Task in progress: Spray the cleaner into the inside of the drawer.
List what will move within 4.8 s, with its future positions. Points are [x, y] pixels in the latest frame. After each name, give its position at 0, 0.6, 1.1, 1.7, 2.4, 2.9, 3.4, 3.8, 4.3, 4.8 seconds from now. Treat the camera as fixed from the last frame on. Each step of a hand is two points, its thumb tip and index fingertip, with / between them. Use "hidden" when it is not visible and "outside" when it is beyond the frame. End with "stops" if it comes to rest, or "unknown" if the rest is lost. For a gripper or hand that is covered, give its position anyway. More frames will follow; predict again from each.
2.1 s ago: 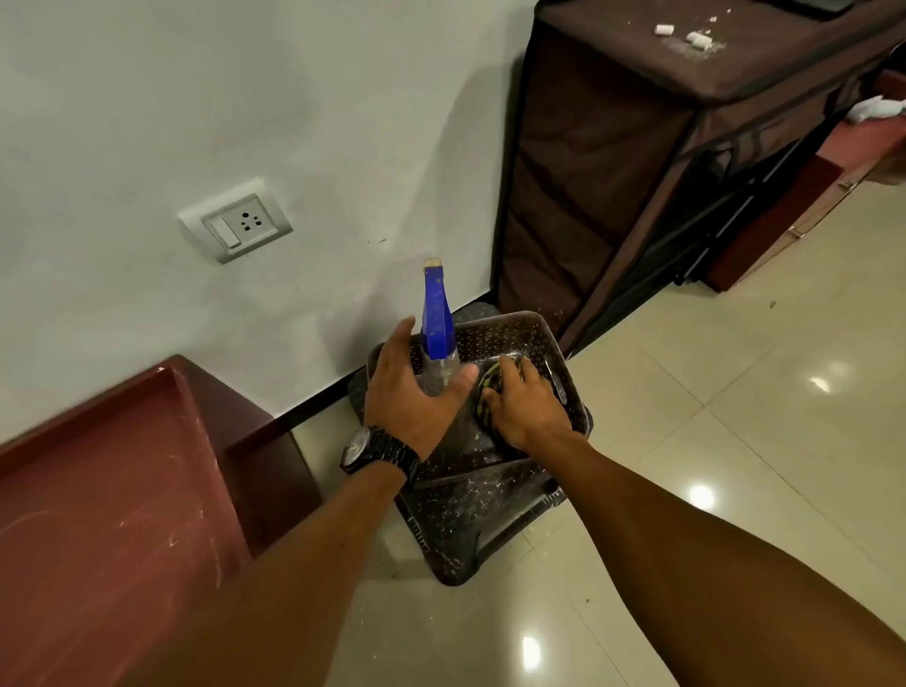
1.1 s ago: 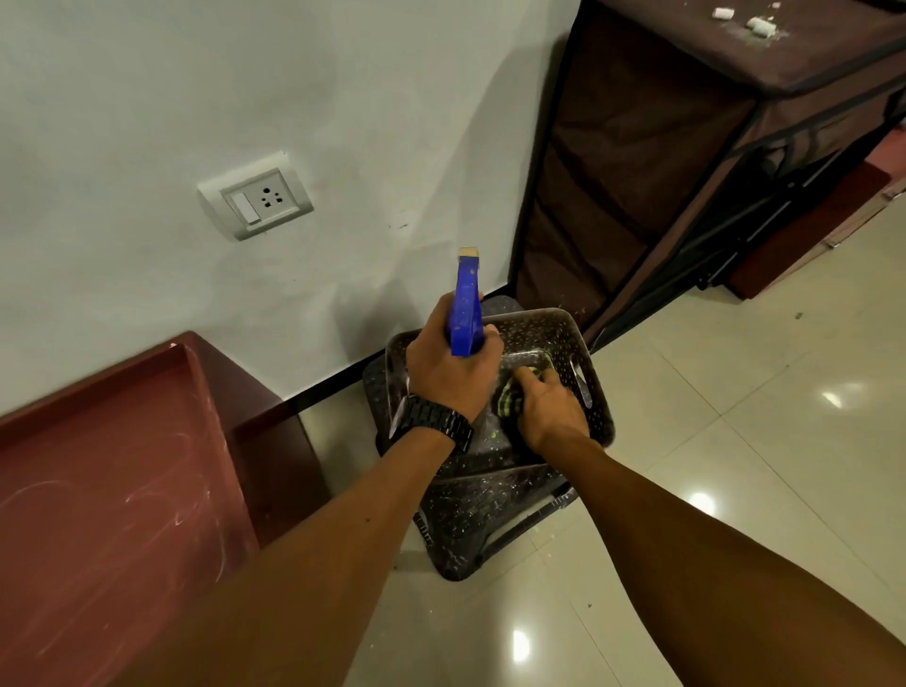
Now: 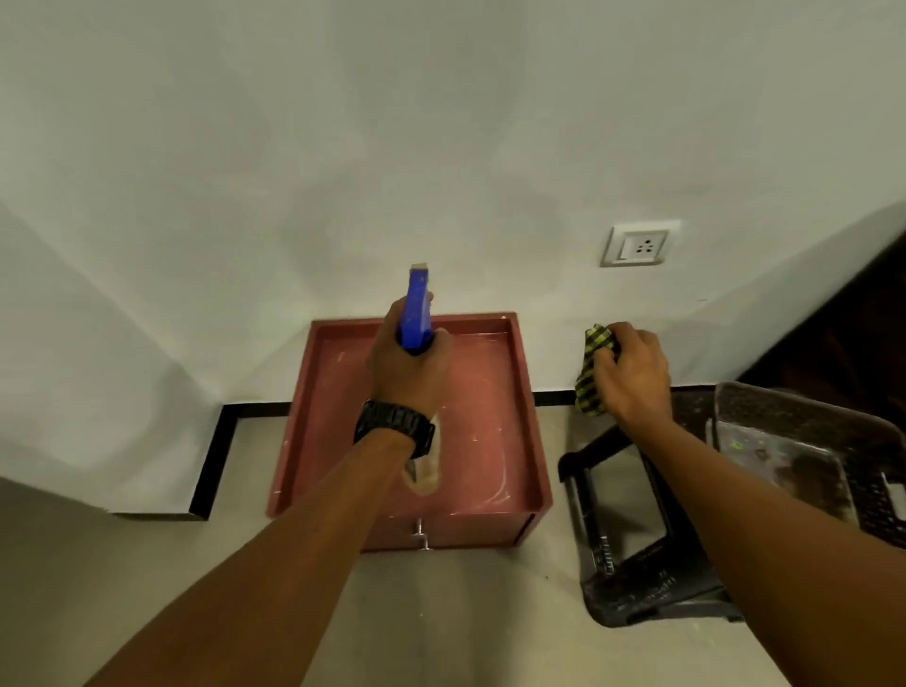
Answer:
clear spray bottle with blue nozzle: [419, 390] [307, 534] [323, 515] [329, 478] [410, 479] [417, 535] [401, 574] [341, 615] [300, 628] [445, 606]
green and black checked cloth: [593, 368] [478, 436] [475, 436] [492, 415] [550, 409] [537, 432] [506, 456] [489, 468] [482, 461] [548, 445]
left hand: [438, 334]/[435, 299] [324, 468]/[319, 469] [338, 442]/[330, 453] [344, 398]/[336, 413] [441, 401]/[426, 418] [451, 452]/[436, 468] [433, 488]/[420, 501] [370, 526]/[356, 545] [332, 540]/[322, 553] [482, 542]/[466, 555]
right hand: [607, 346]/[606, 335] [489, 430]/[485, 406] [469, 417]/[482, 407] [487, 400]/[501, 389] [545, 393]/[560, 382] [535, 427]/[538, 411] [504, 455]/[507, 435] [490, 468]/[493, 445] [485, 460]/[488, 439] [551, 442]/[553, 422]

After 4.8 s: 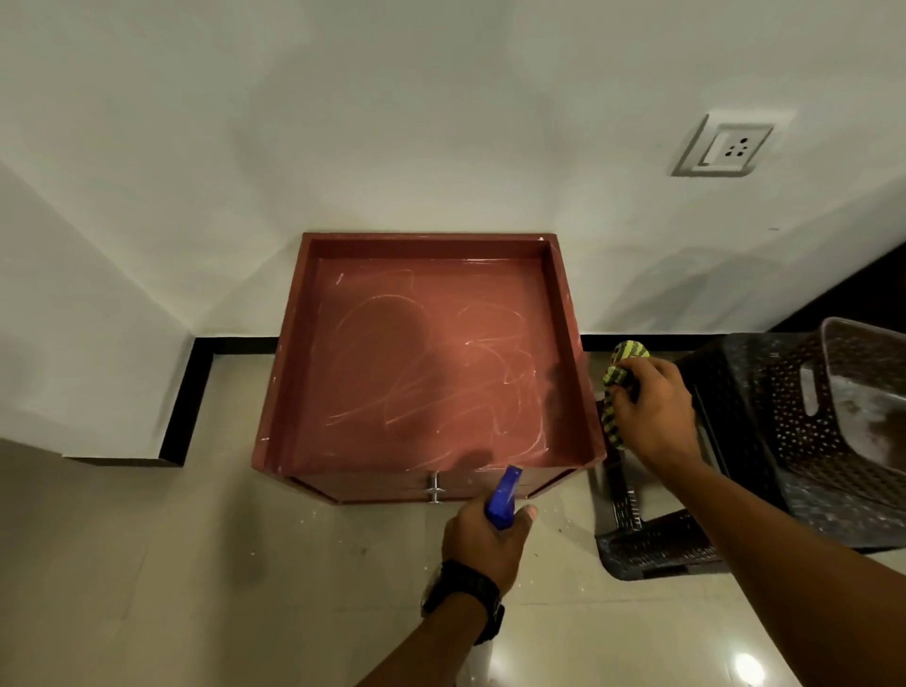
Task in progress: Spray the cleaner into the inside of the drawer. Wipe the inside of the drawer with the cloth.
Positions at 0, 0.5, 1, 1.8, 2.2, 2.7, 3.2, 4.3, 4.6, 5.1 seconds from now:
clear spray bottle with blue nozzle: [486, 581] [520, 459] [518, 368] [283, 427] [247, 567] [423, 584] [499, 558] [363, 432] [368, 416] [355, 379]
green and black checked cloth: [619, 388] [645, 336] [639, 287] [492, 290] [480, 338] [605, 373] [648, 376] [524, 402] [518, 355] [471, 332]
left hand: [530, 505]/[510, 520] [578, 363]/[560, 371] [563, 269]/[548, 283] [288, 306]/[278, 332] [279, 449]/[262, 471] [474, 484]/[458, 493] [552, 466]/[530, 481] [380, 343]/[370, 371] [370, 306]/[367, 333] [361, 272]/[359, 298]
right hand: [618, 385]/[620, 360] [647, 329]/[648, 307] [639, 281]/[640, 264] [494, 288]/[487, 270] [479, 333]/[476, 315] [607, 367]/[608, 343] [646, 369]/[648, 349] [519, 420]/[524, 396] [499, 367]/[523, 339] [463, 357]/[468, 329]

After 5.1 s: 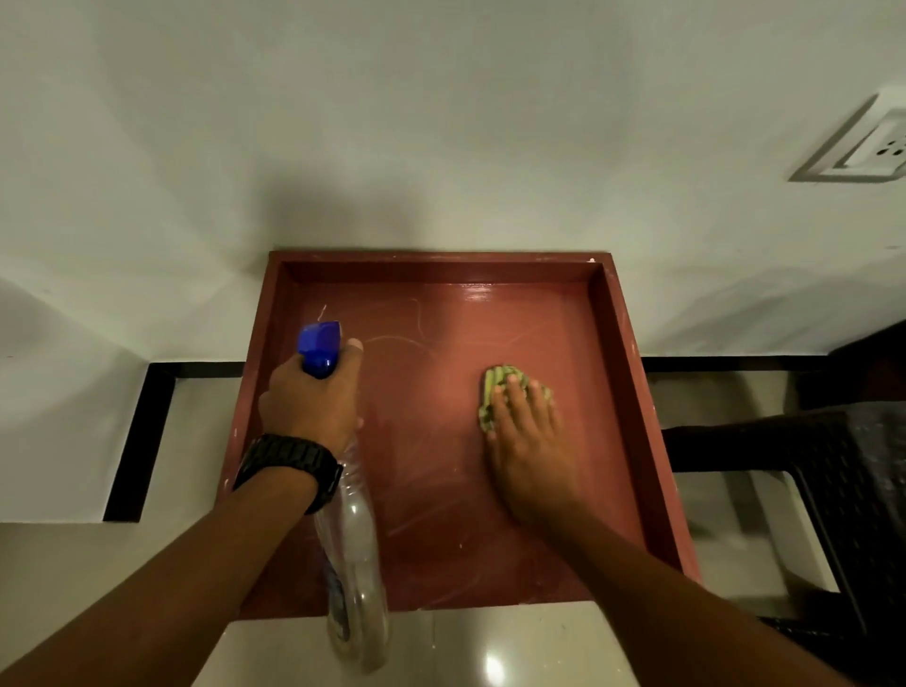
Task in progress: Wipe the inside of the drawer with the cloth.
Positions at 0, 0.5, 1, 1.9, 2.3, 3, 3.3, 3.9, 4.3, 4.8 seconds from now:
clear spray bottle with blue nozzle: [344, 503] [301, 481] [265, 475] [229, 518] [196, 604] outside outside outside [332, 683] [378, 625]
green and black checked cloth: [503, 394] [415, 329] [405, 305] [324, 322] [297, 425] [512, 487] [461, 496] [582, 491] [598, 509] [675, 461]
left hand: [350, 334]/[348, 367] [311, 317]/[310, 346] [271, 311]/[278, 341] [237, 344]/[245, 375] [207, 404]/[217, 434] [207, 494]/[219, 516] [212, 509]/[223, 530] [258, 493]/[264, 524] [360, 484]/[361, 516] [402, 435]/[401, 466]
right hand: [492, 430]/[498, 387] [400, 360]/[407, 322] [377, 325]/[395, 289] [307, 347]/[311, 311] [270, 464]/[275, 417] [492, 523]/[511, 477] [432, 533]/[454, 483] [554, 525]/[574, 484] [605, 562]/[597, 494] [669, 492]/[684, 441]

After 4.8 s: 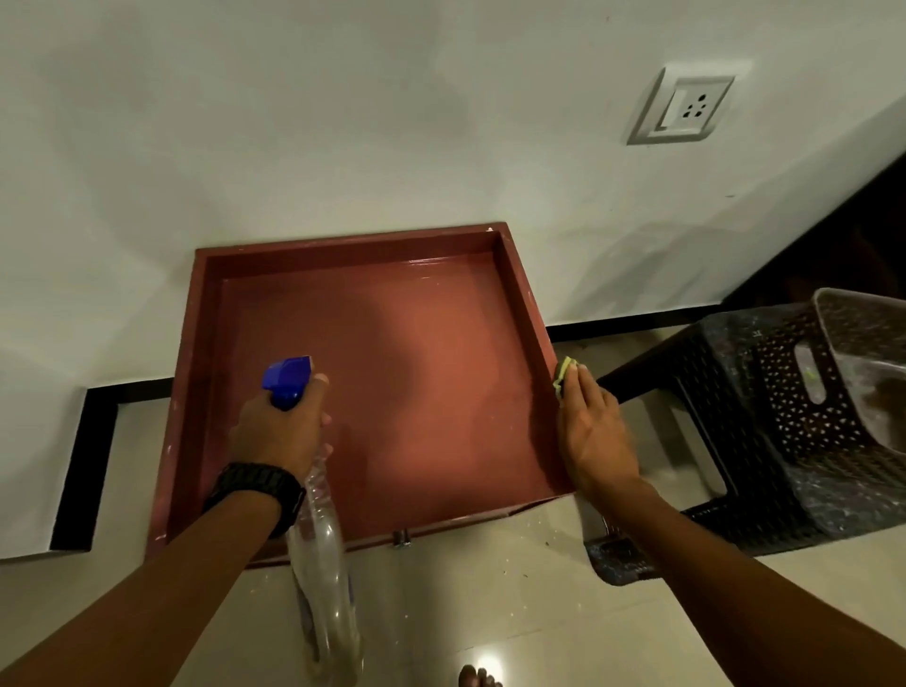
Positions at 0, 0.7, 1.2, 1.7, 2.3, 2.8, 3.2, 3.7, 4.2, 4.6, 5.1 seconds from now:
clear spray bottle with blue nozzle: [314, 531] [355, 416] [318, 408] [268, 407] [160, 446] [113, 481] [74, 558] [52, 680] outside outside outside
green and black checked cloth: [568, 378] [514, 235] [504, 225] [419, 228] [187, 250] [187, 349] [182, 452] [268, 499] [295, 491] [462, 469] [354, 471]
left hand: [320, 371]/[324, 401] [353, 289]/[356, 317] [317, 281]/[320, 309] [265, 269]/[270, 296] [148, 288]/[160, 321] [86, 304]/[108, 340] [60, 350]/[87, 391] [41, 462]/[62, 496] [102, 502]/[113, 527] [138, 515]/[150, 539] [94, 542]/[99, 567]
right hand: [566, 404]/[573, 361] [512, 255]/[513, 231] [505, 246]/[502, 220] [405, 272]/[408, 230] [197, 265]/[190, 268] [187, 389]/[150, 384] [144, 555]/[117, 513] [299, 542]/[262, 516] [285, 555]/[270, 504] [467, 507]/[457, 452] [351, 518]/[336, 465]

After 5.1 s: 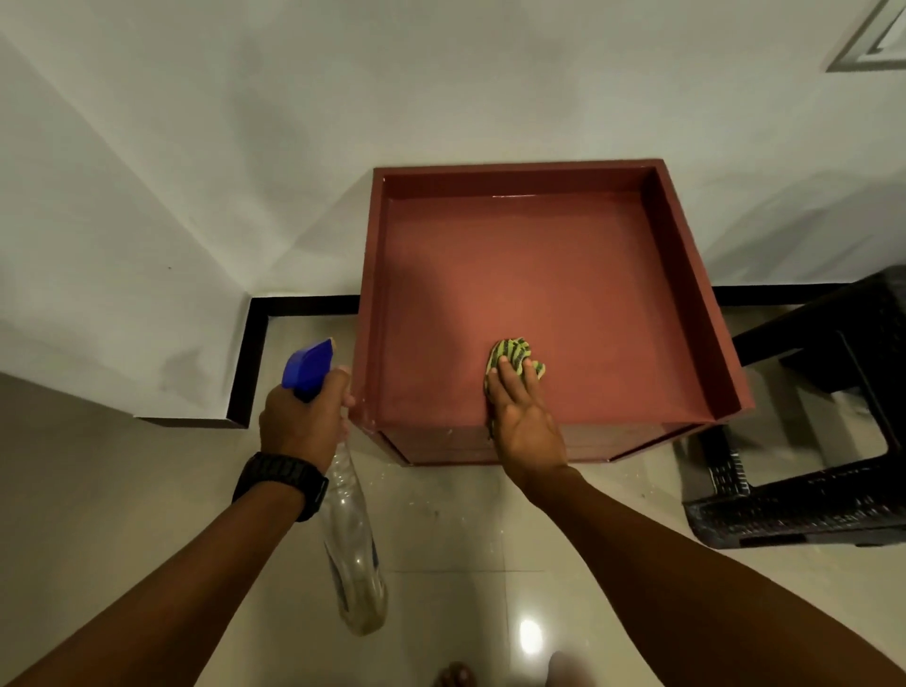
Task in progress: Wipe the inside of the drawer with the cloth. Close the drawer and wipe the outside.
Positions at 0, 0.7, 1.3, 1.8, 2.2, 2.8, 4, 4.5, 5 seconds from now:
clear spray bottle with blue nozzle: [341, 493] [298, 505] [317, 501] [364, 470] [416, 457] [470, 483] [484, 565] [463, 589] [411, 572]
green and black checked cloth: [511, 365] [374, 406] [416, 384] [597, 339] [695, 315] [730, 373] [650, 430] [607, 436] [579, 438]
left hand: [339, 367]/[343, 385] [304, 381]/[303, 393] [322, 381]/[325, 395] [371, 351]/[375, 366] [419, 340]/[422, 354] [468, 368]/[476, 376] [495, 495]/[493, 510] [472, 521]/[468, 547] [407, 513]/[407, 525]
right hand: [505, 405]/[495, 359] [382, 399]/[374, 380] [428, 407]/[419, 382] [591, 372]/[595, 326] [693, 363]/[711, 298] [727, 373]/[754, 343] [623, 440]/[663, 425] [595, 444]/[615, 424] [573, 451]/[593, 432]

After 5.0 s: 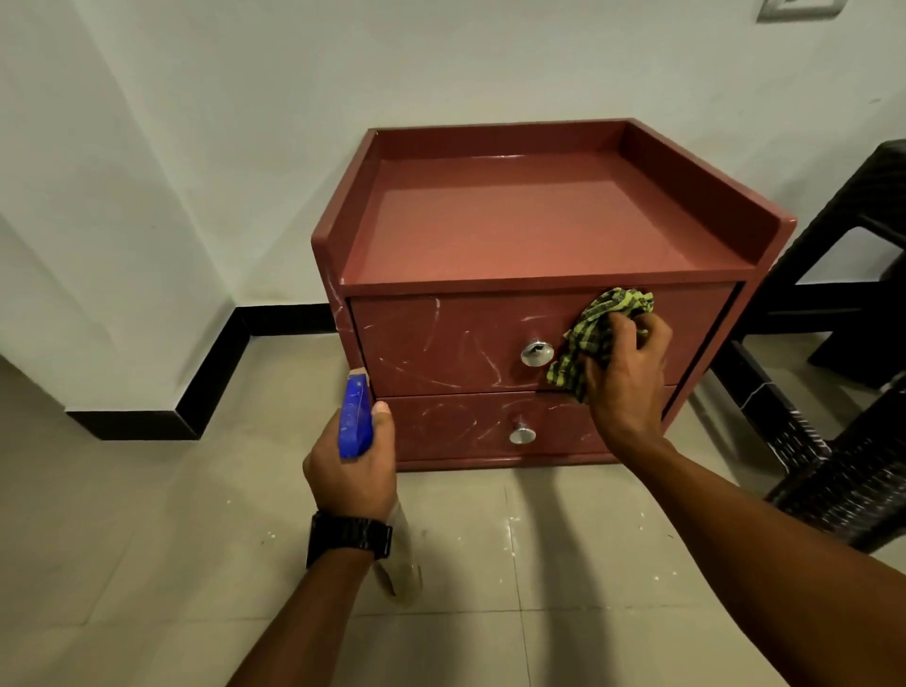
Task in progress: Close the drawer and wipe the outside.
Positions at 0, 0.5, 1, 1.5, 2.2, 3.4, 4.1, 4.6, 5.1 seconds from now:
clear spray bottle with blue nozzle: [378, 499] [398, 580] [505, 542] [571, 561] [506, 551] [267, 549] [222, 450] [235, 445] [333, 482]
green and black checked cloth: [596, 337] [645, 366] [612, 395] [676, 381] [688, 373] [635, 361] [629, 351] [630, 350] [641, 349]
left hand: [377, 407]/[376, 423] [398, 486]/[398, 507] [518, 458]/[516, 481] [589, 473]/[581, 497] [603, 512]/[584, 511] [385, 520]/[378, 498] [343, 420]/[325, 400] [342, 401]/[326, 383] [436, 461]/[426, 437]
right hand: [591, 364]/[611, 317] [646, 385]/[667, 346] [616, 412]/[630, 375] [683, 394]/[674, 370] [697, 390]/[700, 359] [647, 382]/[652, 344] [643, 373]/[649, 336] [643, 373]/[649, 335] [657, 374]/[660, 334]

